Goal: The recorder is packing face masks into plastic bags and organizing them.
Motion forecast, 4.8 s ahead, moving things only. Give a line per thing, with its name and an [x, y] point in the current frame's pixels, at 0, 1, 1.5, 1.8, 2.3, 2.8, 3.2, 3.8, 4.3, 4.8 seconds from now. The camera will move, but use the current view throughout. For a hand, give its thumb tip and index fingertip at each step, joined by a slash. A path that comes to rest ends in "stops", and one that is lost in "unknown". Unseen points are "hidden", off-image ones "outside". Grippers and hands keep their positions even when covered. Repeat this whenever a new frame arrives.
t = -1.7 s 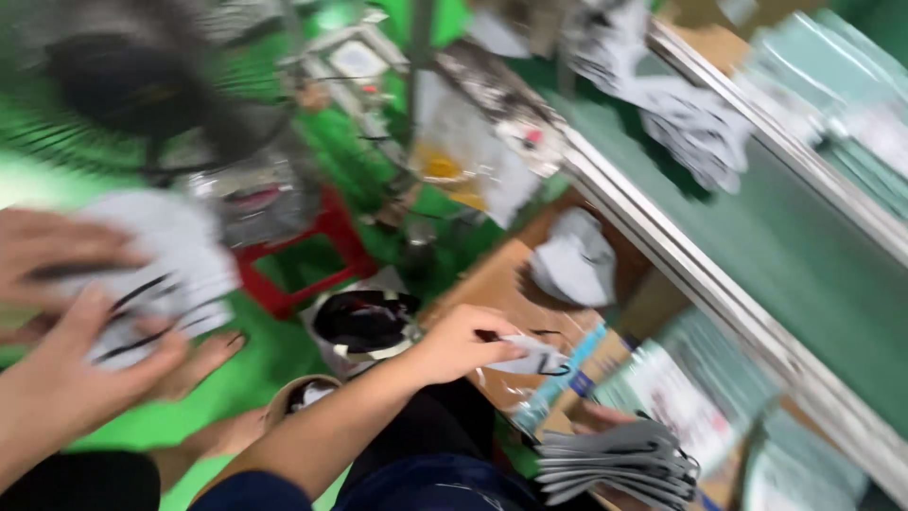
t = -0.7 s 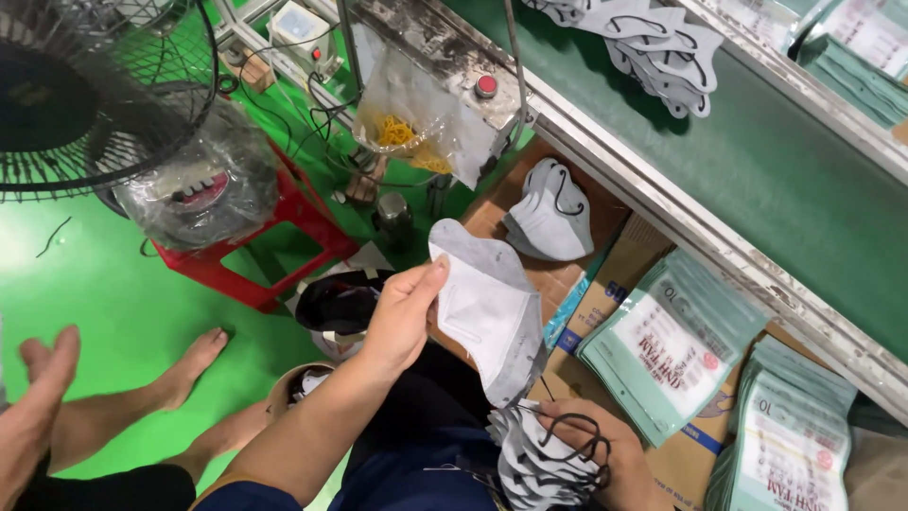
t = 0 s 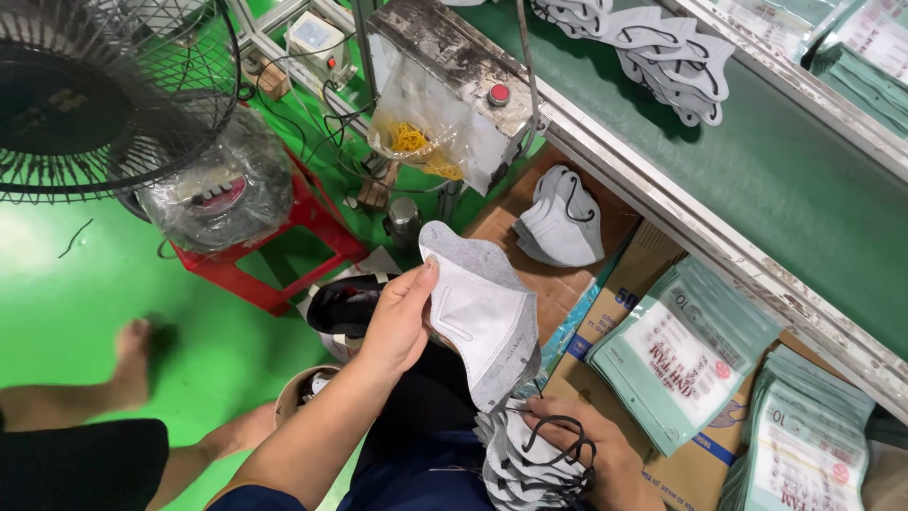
stack of grey face masks: [532, 457] [544, 452] [567, 456] [592, 361] [526, 362] [324, 406] [339, 395] stops
stack of grey face masks: [677, 67] [677, 67] [677, 67] [677, 67] [677, 67] [677, 67] [677, 67] [830, 149] [806, 371] [500, 336]
left hand: [426, 268]/[455, 268] [452, 279]/[476, 284] [452, 270]/[464, 289] [529, 317]/[542, 324] [481, 379]/[490, 352] [307, 404]/[283, 389] [400, 265]/[402, 243] [738, 180]/[754, 171] [673, 319]/[679, 234] [478, 338]/[500, 260]
right hand: [540, 443]/[529, 422] [560, 422]/[545, 400] [576, 426]/[569, 397] [572, 398]/[582, 375] [541, 406]/[550, 364] [581, 372]/[574, 349] [718, 354]/[720, 332] [830, 253]/[826, 247] [672, 377]/[687, 336] [492, 344]/[511, 296]

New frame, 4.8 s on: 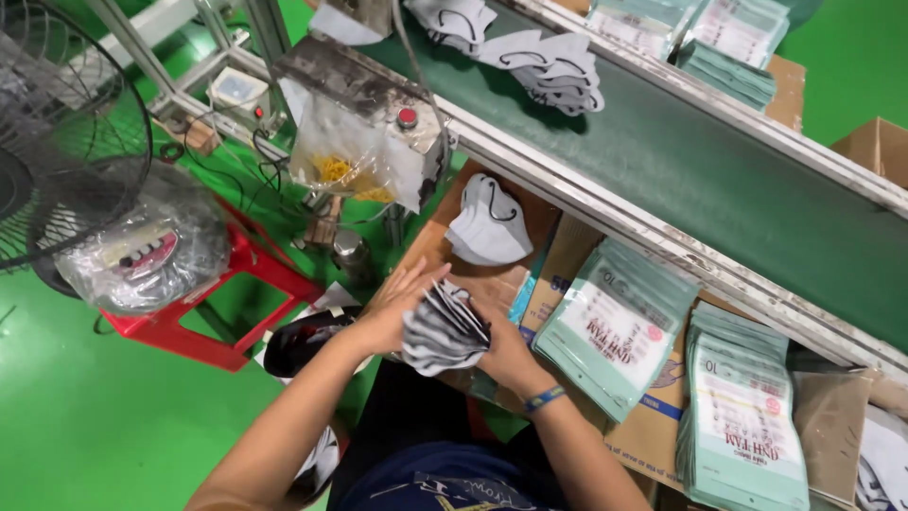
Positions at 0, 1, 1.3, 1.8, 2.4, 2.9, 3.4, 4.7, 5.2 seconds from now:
stack of grey face masks: [445, 328] [502, 373] [555, 383] [540, 478] [521, 477] [529, 481] [538, 388] [512, 299] [512, 299]
stack of grey face masks: [546, 68] [546, 68] [546, 68] [546, 68] [546, 68] [546, 68] [546, 68] [659, 133] [542, 256]
single grey face mask: hidden hidden [490, 329] [505, 333] [494, 348] [510, 337] hidden hidden hidden
left hand: [441, 347]/[449, 267] [481, 359]/[484, 355] [476, 325]/[476, 336] [503, 349]/[506, 335] [467, 301]/[484, 311] [484, 305]/[492, 302] [495, 342]/[504, 346] [658, 150]/[653, 143] [529, 277]/[523, 182]
right hand: [457, 351]/[467, 301] [500, 397]/[500, 368] [551, 416]/[555, 386] [550, 473]/[532, 432] [543, 465]/[533, 438] [556, 478]/[534, 440] [537, 430]/[542, 394] [714, 195]/[725, 188] unknown

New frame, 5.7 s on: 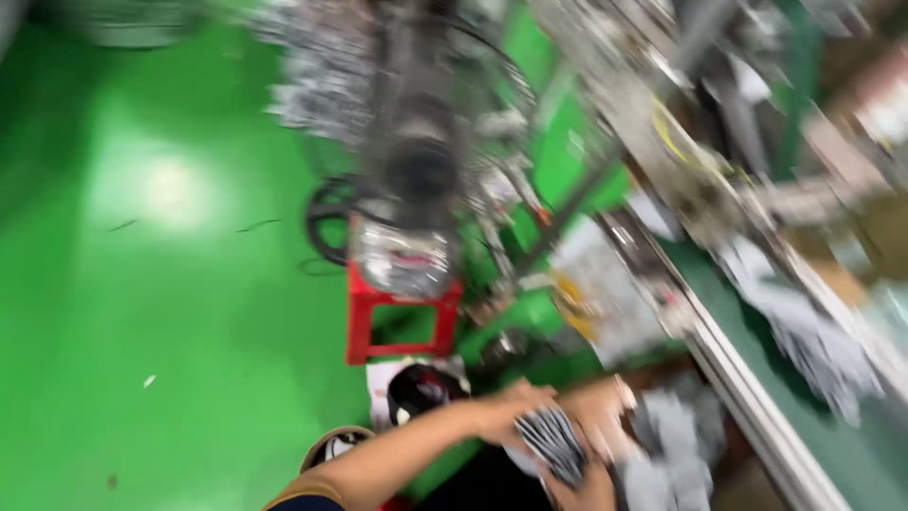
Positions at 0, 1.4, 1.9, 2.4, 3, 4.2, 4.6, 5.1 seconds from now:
stack of grey face masks: [550, 443] outside outside outside outside outside outside outside
left hand: [527, 455]/[556, 410] outside outside outside outside/[653, 508] outside outside outside
right hand: [535, 509]/[554, 475] outside outside outside outside outside outside outside

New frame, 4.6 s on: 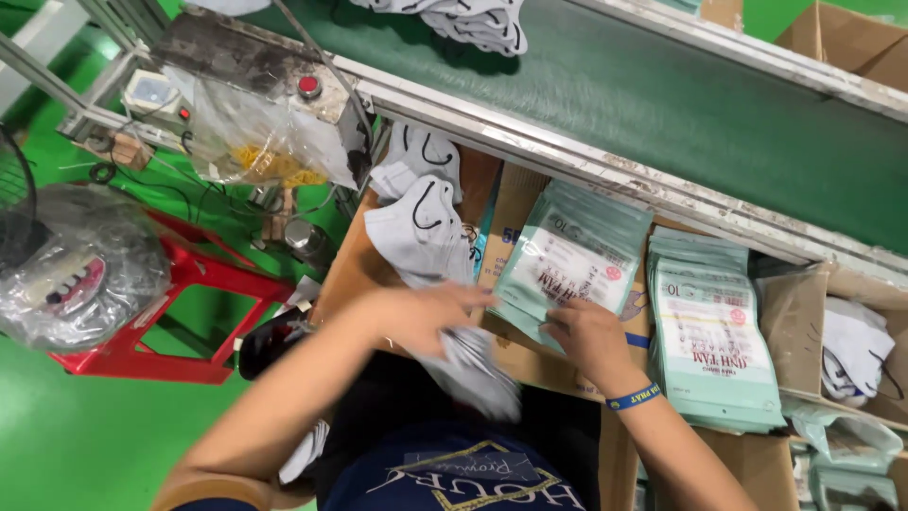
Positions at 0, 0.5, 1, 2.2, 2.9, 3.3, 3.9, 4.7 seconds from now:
stack of grey face masks: [421, 231] [421, 231] [421, 231] [421, 231] [421, 231] [421, 231] [395, 223] [257, 429]
stack of grey face masks: [471, 369] [500, 394] [524, 348] [550, 408] [522, 413] hidden hidden hidden
green printed plastic bag: [570, 270] [573, 268] [559, 286] [564, 399] [547, 405] hidden hidden hidden
left hand: [447, 366]/[482, 344] [498, 381]/[516, 372] [498, 328]/[519, 316] [538, 407]/[534, 387] [505, 389]/[500, 374] [473, 296]/[471, 247] [421, 171]/[367, 147] [276, 448]/[269, 429]
right hand: [546, 327]/[551, 316] [546, 309]/[542, 288] [582, 317]/[569, 304] [568, 410]/[561, 385] [561, 389]/[553, 379] [630, 301]/[629, 276] [445, 264]/[491, 233] [454, 332]/[433, 299]

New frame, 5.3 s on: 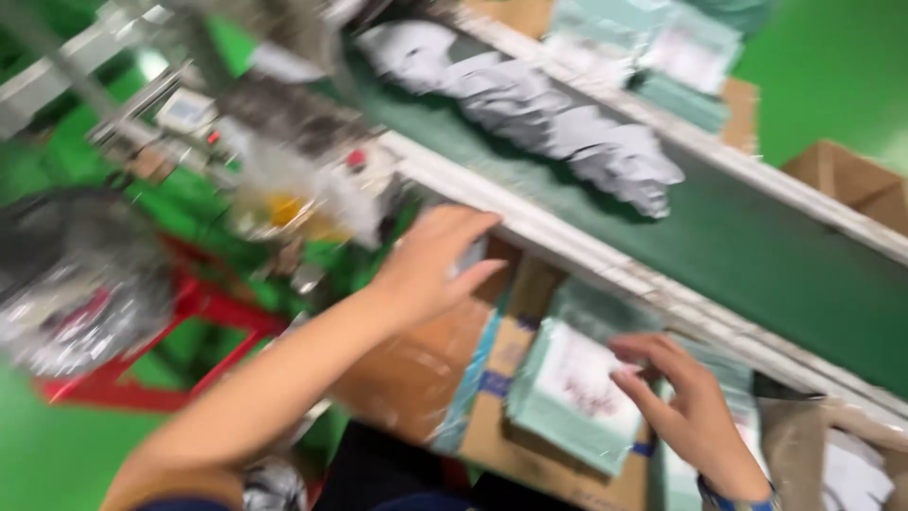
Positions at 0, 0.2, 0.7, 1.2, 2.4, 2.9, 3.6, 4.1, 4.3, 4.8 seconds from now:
stack of grey face masks: [617, 159] [616, 163] [677, 207] [507, 353] [472, 413] [507, 443] outside outside outside outside
single grey face mask: hidden hidden hidden hidden hidden [477, 405] [453, 399] [476, 426] [479, 432] [465, 422]
left hand: [492, 268]/[492, 216] [587, 206]/[626, 139] [661, 237]/[660, 228] [493, 419]/[521, 366] [417, 439]/[447, 372] [477, 412]/[462, 416] [439, 395]/[441, 400] [446, 395]/[456, 369] [449, 401]/[459, 373] [436, 380]/[448, 381]
right hand: [620, 377]/[615, 346] [671, 318]/[667, 306] [617, 294]/[688, 241] [508, 388]/[518, 339] [468, 449]/[459, 417] [511, 479]/[512, 450] outside/[513, 492] outside/[511, 501] stops

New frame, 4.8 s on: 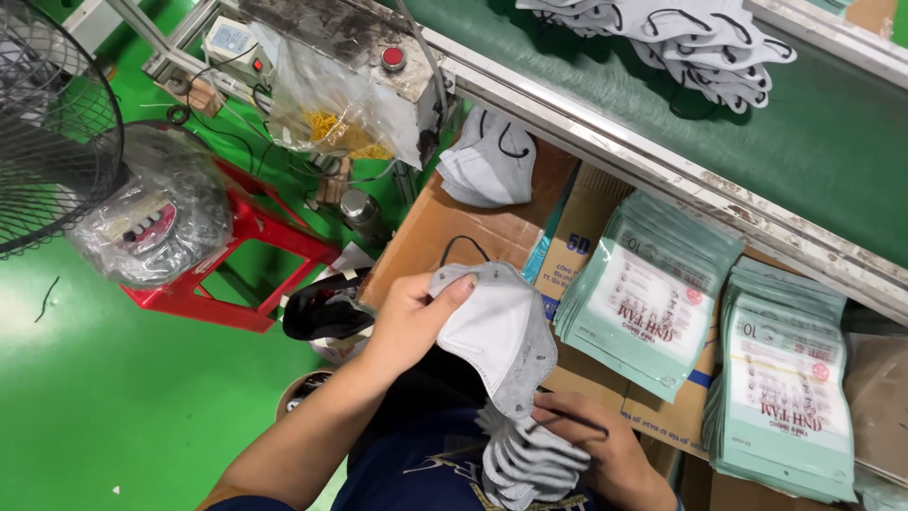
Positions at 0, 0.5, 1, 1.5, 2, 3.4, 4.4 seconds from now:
stack of grey face masks: [531, 461] [506, 321] [503, 283] [470, 327] [551, 430] [596, 369] [577, 423]
green printed plastic bag: [650, 295] [650, 295] [650, 295] [650, 295] [654, 317] [583, 374] [586, 415]
left hand: [467, 287]/[481, 289] [467, 334]/[504, 262] [436, 342]/[437, 227] [458, 325]/[465, 291] [541, 400]/[565, 395] [554, 381]/[568, 389] [550, 384]/[547, 378]
right hand: [557, 437]/[540, 404] [504, 333]/[532, 268] [481, 319]/[492, 285] [624, 382]/[624, 354] [613, 356]/[607, 332] [503, 467]/[481, 433] [625, 392]/[616, 386]

